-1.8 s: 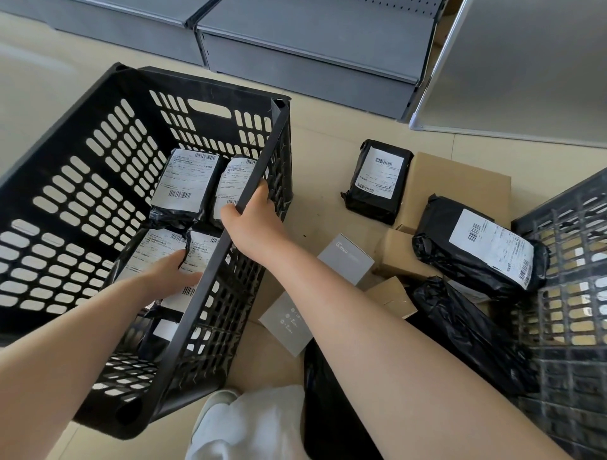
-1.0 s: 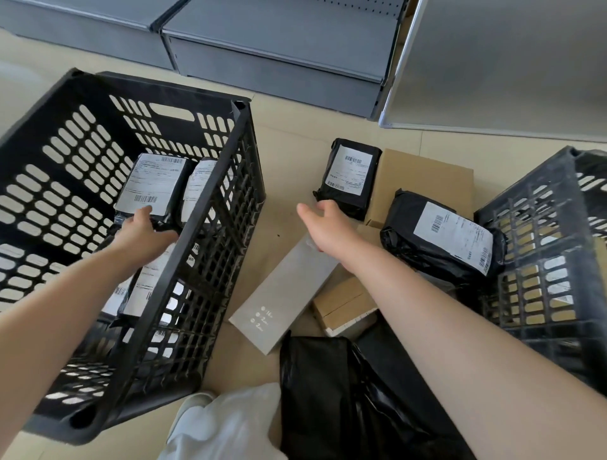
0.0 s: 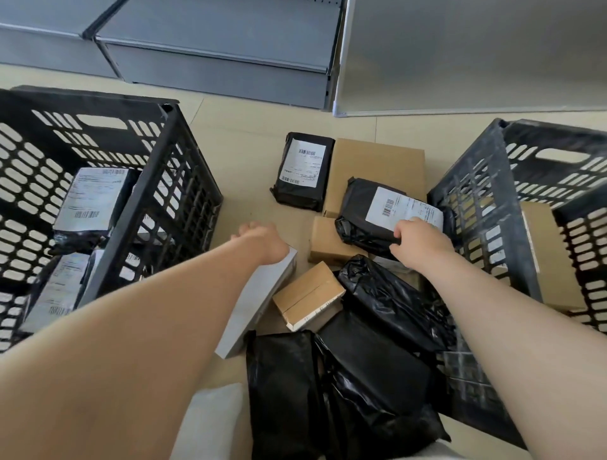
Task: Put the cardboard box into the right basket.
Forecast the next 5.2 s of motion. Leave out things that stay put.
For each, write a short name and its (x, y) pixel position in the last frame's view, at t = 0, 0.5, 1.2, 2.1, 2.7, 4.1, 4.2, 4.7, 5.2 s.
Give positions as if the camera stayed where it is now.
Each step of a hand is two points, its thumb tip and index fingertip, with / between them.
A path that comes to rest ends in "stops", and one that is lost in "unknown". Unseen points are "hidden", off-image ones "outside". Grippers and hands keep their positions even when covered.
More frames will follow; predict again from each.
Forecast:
bulky black package with white label: (389, 216) (390, 216) (359, 214) (322, 203) (320, 190) (290, 219) (289, 209) (228, 187) (135, 154)
left hand: (276, 247)/(272, 233) (274, 242)/(281, 225) (316, 210)/(314, 204) (312, 212)/(303, 197) (279, 182)/(287, 195) (265, 176)/(270, 187) (269, 181)/(273, 190) (212, 182)/(204, 171) (109, 150)/(113, 143)
right hand: (394, 241)/(400, 235) (409, 237)/(404, 225) (358, 205)/(360, 204) (350, 197)/(353, 196) (344, 200)/(337, 189) (312, 210)/(316, 214) (310, 201)/(317, 204) (248, 177)/(272, 187) (216, 137)/(220, 162)

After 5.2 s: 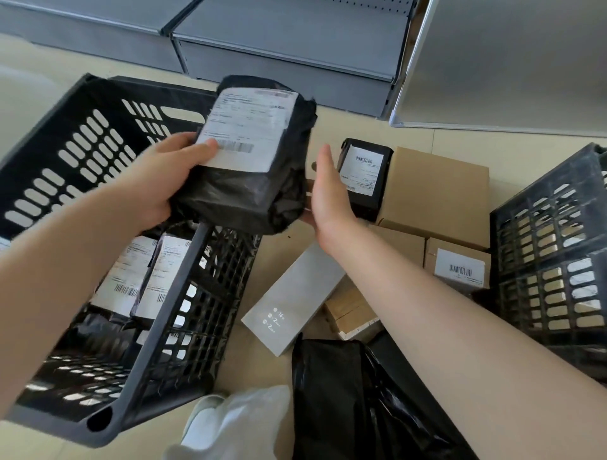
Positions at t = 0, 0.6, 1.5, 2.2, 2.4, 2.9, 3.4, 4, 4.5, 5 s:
bulky black package with white label: (247, 152) (110, 215) (101, 278) (125, 274) (124, 274) (147, 278) stops
flat black package with white label: (452, 321) (452, 321) (452, 321) (452, 321) (452, 321) (452, 321) (452, 321) (466, 327) (450, 323) (459, 318)
left hand: (211, 145)/(213, 139) (79, 215)/(84, 207) (80, 281)/(83, 265) (104, 277)/(105, 264) (109, 278)/(91, 256) (178, 164)/(161, 149) (330, 179)/(319, 165) (358, 248)/(357, 225) (362, 254)/(363, 229) (366, 246)/(368, 229)
right hand: (311, 141)/(301, 164) (199, 214)/(233, 193) (201, 207)/(227, 190) (202, 207)/(228, 190) (196, 208)/(226, 191) (287, 198)/(291, 207) (416, 216)/(421, 221) (426, 301)/(439, 282) (433, 337)/(440, 296) (444, 318)/(443, 292)

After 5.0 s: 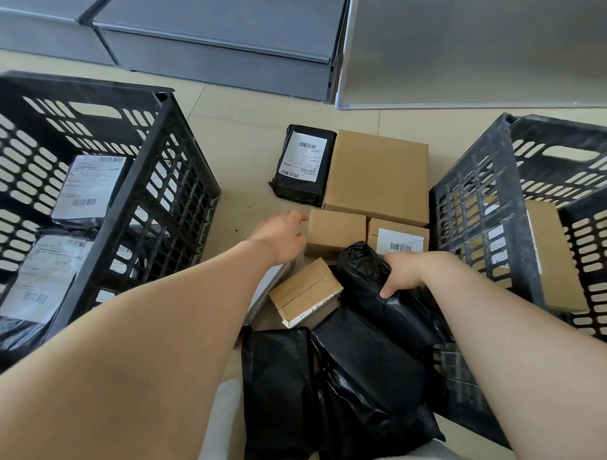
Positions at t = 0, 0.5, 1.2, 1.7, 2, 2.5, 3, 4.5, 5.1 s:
flat black package with white label: (391, 294) (395, 270) (339, 255) (306, 236) (301, 223) (269, 192) (131, 139) (116, 186) (118, 188)
left hand: (301, 232)/(305, 215) (340, 216)/(336, 233) (334, 198)/(337, 220) (296, 194)/(305, 209) (288, 182)/(298, 203) (266, 196)/(262, 199) (126, 152)/(142, 171) (116, 198)/(110, 206) (116, 202)/(92, 204)
right hand: (382, 296)/(384, 270) (379, 247)/(388, 246) (327, 210)/(329, 218) (338, 198)/(356, 190) (322, 191)/(317, 203) (306, 163)/(294, 175) (221, 142)/(205, 166) (99, 218)/(144, 188) (91, 214)/(140, 185)

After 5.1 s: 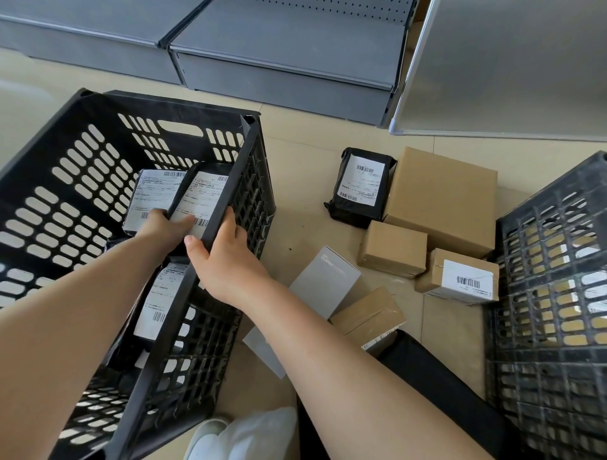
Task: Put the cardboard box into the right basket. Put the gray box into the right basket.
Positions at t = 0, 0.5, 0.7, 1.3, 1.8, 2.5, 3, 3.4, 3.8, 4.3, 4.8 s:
gray product box: (313, 296) (313, 296) (313, 296) (311, 314) (313, 311) (326, 253) (341, 245) (349, 234) (380, 247) (511, 205) hidden
left hand: (193, 216)/(167, 217) (210, 151)/(197, 144) (249, 141)/(241, 122) (362, 278)/(334, 239) (343, 291)/(327, 239) (313, 199)/(294, 182) (291, 196)/(291, 198) (295, 211)/(278, 214) (306, 213)/(317, 223) (382, 169)/(389, 181) unknown
right hand: (189, 231)/(227, 204) (227, 226)/(250, 212) (282, 222)/(299, 214) (375, 245)/(382, 246) (385, 251)/(387, 253) (368, 241)/(363, 254) (382, 234)/(348, 251) (402, 244)/(382, 245) (428, 234)/(412, 239) (551, 165)/(515, 186) unknown

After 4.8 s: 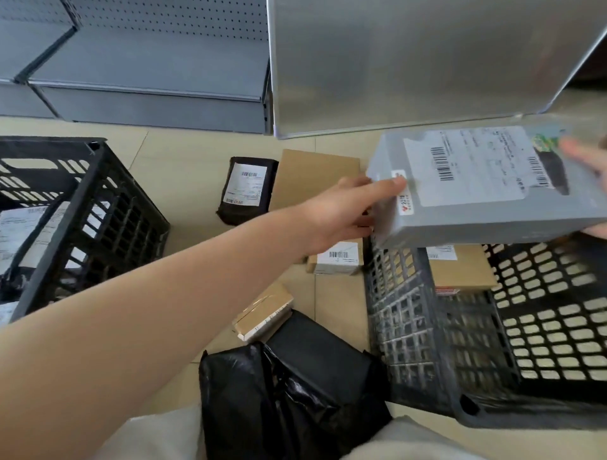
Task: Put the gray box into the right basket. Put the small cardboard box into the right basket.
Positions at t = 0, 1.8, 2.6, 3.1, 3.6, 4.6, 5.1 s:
small cardboard box with barcode label: (337, 256) (337, 256) (337, 256) (337, 256) (337, 256) (326, 256) (330, 243)

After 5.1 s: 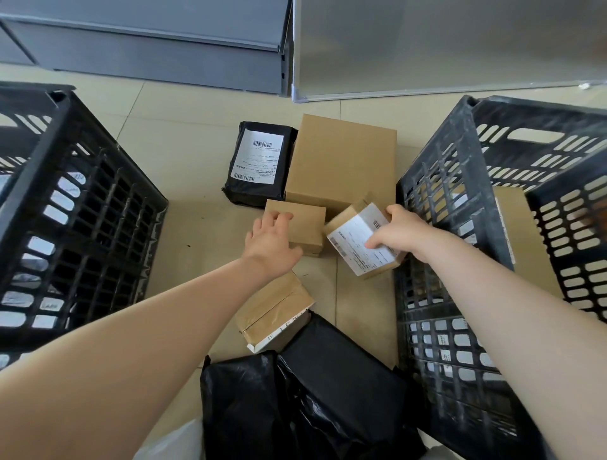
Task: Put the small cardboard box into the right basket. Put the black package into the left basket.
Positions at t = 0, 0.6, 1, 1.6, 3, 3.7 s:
small cardboard box with barcode label: (363, 239) (357, 187) (447, 171) outside (530, 359) (530, 359)
left hand: (300, 244)/(291, 212) (337, 189)/(320, 188) (412, 170)/(396, 179) (445, 259)/(421, 251) (318, 255)/(304, 239) (266, 288)/(254, 266)
right hand: (367, 244)/(381, 215) (372, 189)/(363, 186) (471, 170)/(446, 170) outside/(582, 303) (543, 233)/(540, 221) (329, 309)/(337, 272)

